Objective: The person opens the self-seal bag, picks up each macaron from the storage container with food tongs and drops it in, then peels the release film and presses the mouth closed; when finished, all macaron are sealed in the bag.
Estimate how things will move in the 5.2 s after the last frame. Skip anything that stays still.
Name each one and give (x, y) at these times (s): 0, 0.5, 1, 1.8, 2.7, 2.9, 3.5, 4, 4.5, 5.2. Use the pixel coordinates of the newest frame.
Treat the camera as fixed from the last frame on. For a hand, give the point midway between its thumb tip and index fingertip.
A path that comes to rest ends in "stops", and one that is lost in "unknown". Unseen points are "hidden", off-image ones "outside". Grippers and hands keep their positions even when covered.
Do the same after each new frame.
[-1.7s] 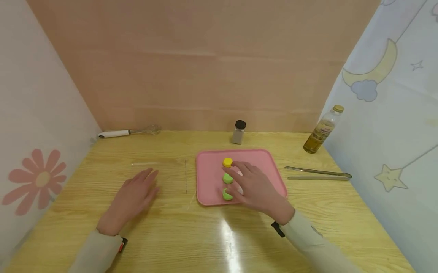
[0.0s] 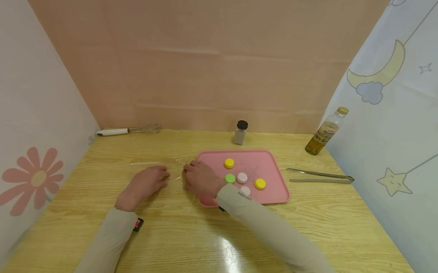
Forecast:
left hand: (169, 181) (166, 182) (162, 183) (158, 176) (156, 173) stops
right hand: (186, 183) (186, 184) (186, 184) (186, 183) (187, 181) (189, 179) (209, 177) (238, 186) (289, 200) (345, 215)

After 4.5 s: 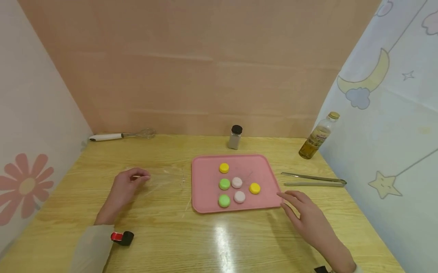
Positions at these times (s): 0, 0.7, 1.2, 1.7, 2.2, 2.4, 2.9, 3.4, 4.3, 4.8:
right hand: (284, 203) (338, 218) (347, 213) (347, 202) (345, 193) (343, 189) (334, 184) (329, 183) (331, 193) (331, 194)

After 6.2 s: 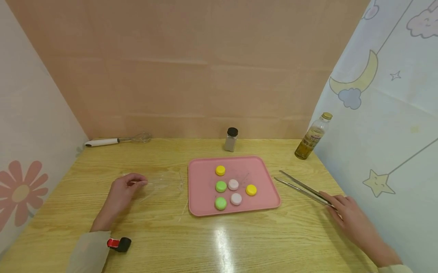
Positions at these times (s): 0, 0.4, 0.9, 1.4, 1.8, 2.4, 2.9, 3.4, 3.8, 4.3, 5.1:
metal food tongs: (309, 193) (301, 199) (291, 202) (285, 201) (284, 200) (285, 201) (272, 196) (241, 189) (222, 186) (208, 185) (180, 187)
yellow macaron: (251, 190) (251, 190) (251, 190) (251, 190) (252, 190) (252, 189) (239, 186) (207, 182) (188, 183) (175, 185) (148, 189)
right hand: (329, 203) (321, 209) (312, 212) (304, 209) (302, 208) (304, 207) (292, 202) (258, 193) (238, 190) (223, 187) (193, 190)

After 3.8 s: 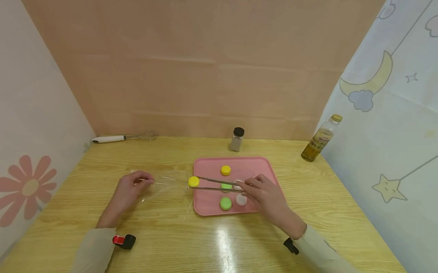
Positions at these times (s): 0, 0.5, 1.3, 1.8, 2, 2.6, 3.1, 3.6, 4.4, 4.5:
metal food tongs: (227, 187) (214, 185) (185, 186) (177, 187) (175, 187) (172, 188) (172, 189) (179, 189) (212, 187) (215, 187)
yellow macaron: (194, 182) (180, 184) (154, 187) (147, 189) (144, 189) (141, 191) stops
right hand: (243, 191) (228, 188) (198, 189) (191, 187) (188, 187) (184, 189) (183, 191) (196, 191) (230, 191) (233, 191)

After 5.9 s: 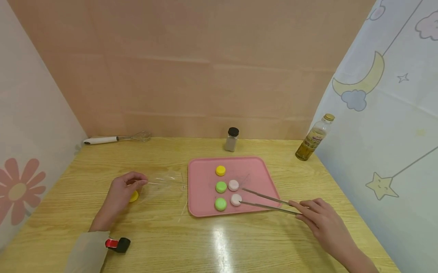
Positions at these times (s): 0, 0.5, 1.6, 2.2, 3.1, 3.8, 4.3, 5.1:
metal food tongs: (275, 204) (277, 206) (268, 207) (262, 202) (222, 185) (199, 185) (185, 183) (174, 183)
pale pink macaron: (236, 199) (236, 199) (235, 200) (228, 193) (188, 180) (166, 185) (155, 184) (144, 185)
right hand: (297, 212) (299, 214) (287, 214) (280, 208) (235, 190) (211, 188) (196, 188) (184, 186)

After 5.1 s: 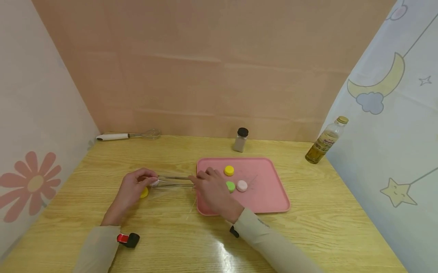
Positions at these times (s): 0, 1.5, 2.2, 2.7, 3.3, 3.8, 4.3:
metal food tongs: (183, 181) (207, 186) (243, 196) (270, 205) (282, 206) (275, 203) (272, 201)
right hand: (192, 185) (219, 191) (263, 204) (290, 216) (302, 219) (295, 214) (288, 210)

